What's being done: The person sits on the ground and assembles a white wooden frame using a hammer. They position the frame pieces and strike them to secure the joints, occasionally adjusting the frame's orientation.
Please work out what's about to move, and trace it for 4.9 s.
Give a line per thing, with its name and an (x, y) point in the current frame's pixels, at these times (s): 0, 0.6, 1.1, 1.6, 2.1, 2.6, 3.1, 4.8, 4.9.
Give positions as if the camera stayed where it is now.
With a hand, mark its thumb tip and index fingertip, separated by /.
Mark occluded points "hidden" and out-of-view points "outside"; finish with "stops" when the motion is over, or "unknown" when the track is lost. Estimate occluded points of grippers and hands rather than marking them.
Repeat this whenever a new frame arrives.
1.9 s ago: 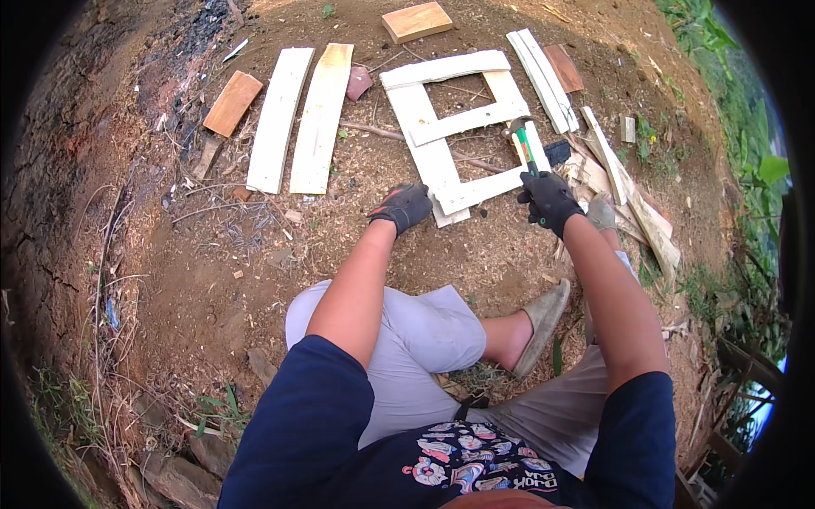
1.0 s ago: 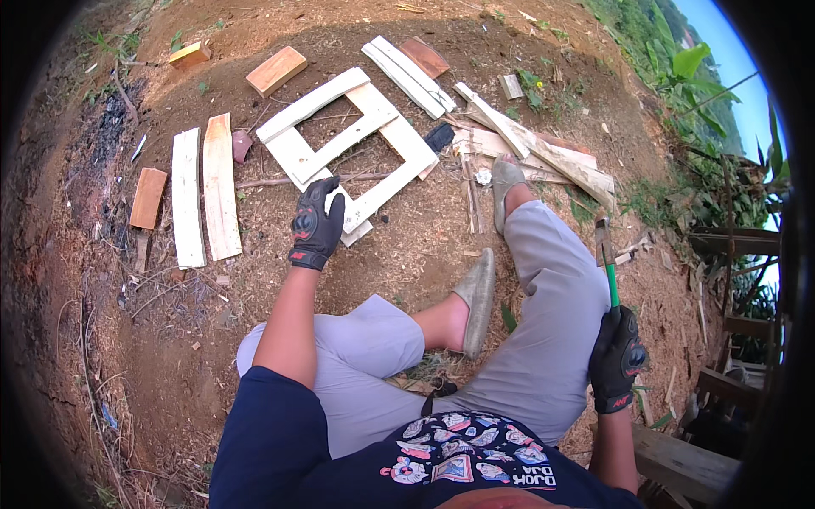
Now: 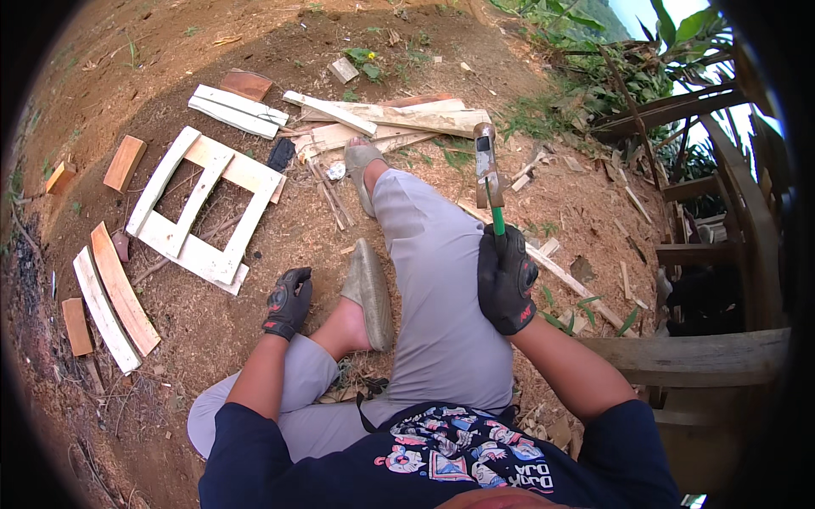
green-handled claw hammer: (494, 200) (515, 175) (276, 206) (233, 245) (223, 255) (217, 244) (222, 265) (226, 244) (217, 222)
left hand: (309, 280)/(309, 270) (210, 295)/(195, 281) (241, 276)/(215, 260) (212, 264)/(201, 256) (211, 259)/(207, 259) (212, 260)/(210, 260) (213, 259)/(210, 258) (220, 266)/(197, 252) (217, 272)/(191, 254)
right hand: (490, 242)/(489, 233) (508, 229)/(512, 227) (288, 239)/(298, 245) (257, 271)/(263, 263) (250, 275)/(251, 262) (246, 279)/(244, 264) (252, 283)/(250, 273) (251, 272)/(259, 264) (240, 269)/(244, 262)

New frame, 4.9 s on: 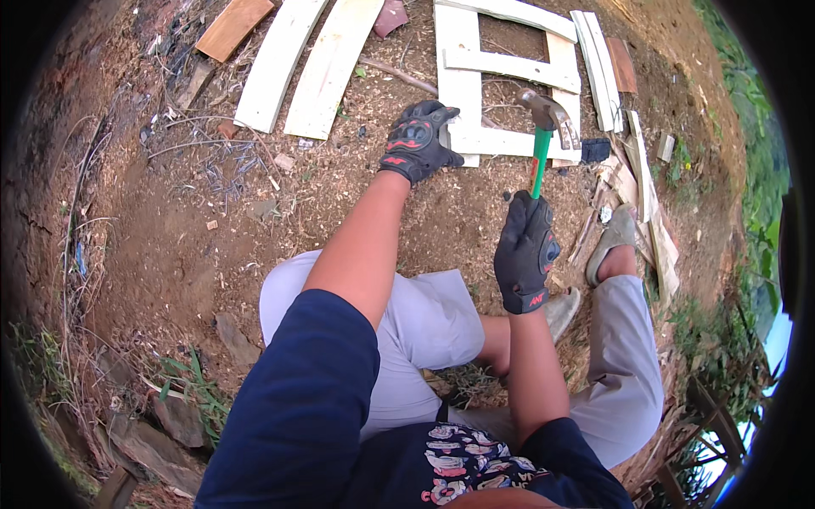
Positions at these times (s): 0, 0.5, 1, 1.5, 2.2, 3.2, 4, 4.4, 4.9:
green-handled claw hammer: (541, 145) (536, 152) (494, 158) (481, 163) (519, 126) (498, 136) (531, 99) (549, 101) (490, 164)
right hand: (512, 207)/(514, 201) (506, 210)/(506, 208) (494, 211)/(496, 210) (485, 213)/(490, 217) (512, 187)/(509, 192) (529, 164)/(533, 166) (539, 158)/(539, 167) (536, 168)/(539, 173) (505, 208)/(511, 206)

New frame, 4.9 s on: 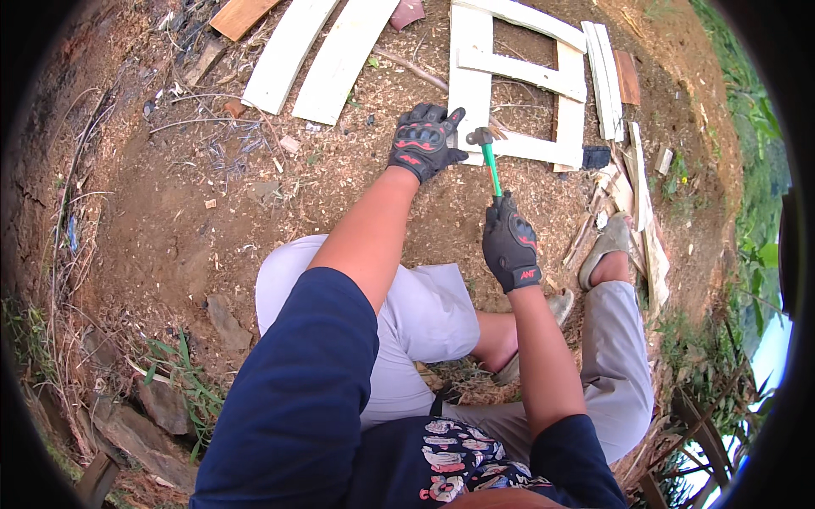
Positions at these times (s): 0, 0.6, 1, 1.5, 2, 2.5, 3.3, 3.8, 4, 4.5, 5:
green-handled claw hammer: (490, 162) (552, 160) (529, 171) (494, 155) (489, 172) (521, 155) (713, 215) (670, 190) (667, 180) (675, 189) (606, 212)
white wooden frame: (520, 74) (515, 73) (519, 75) (512, 75) (520, 80) (517, 75) (527, 78) (608, 100) (605, 102) (602, 99) (575, 96)
left hand: (462, 155)/(459, 111) (460, 156)/(458, 113) (461, 155)/(458, 112) (457, 155)/(454, 112) (460, 157)/(457, 113) (456, 156)/(454, 111) (480, 100)/(469, 102) (592, 136)/(600, 134) (588, 140)/(599, 137) (586, 137)/(596, 137) (533, 111)/(559, 122)
right hand: (503, 205)/(509, 203) (504, 206)/(508, 205) (499, 209)/(501, 211) (487, 206)/(492, 208) (490, 215)/(499, 210) (495, 203)/(496, 206) (689, 266)/(681, 269) (654, 230)/(650, 242) (644, 216)/(650, 230) (672, 209)/(654, 222) (605, 248)/(588, 261)

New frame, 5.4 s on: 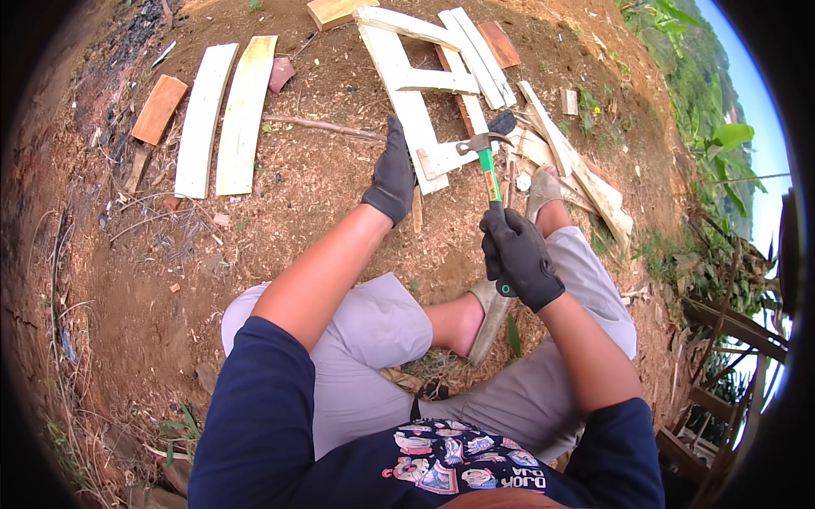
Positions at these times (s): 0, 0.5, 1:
green-handled claw hammer: (489, 178) (512, 162) (539, 160)

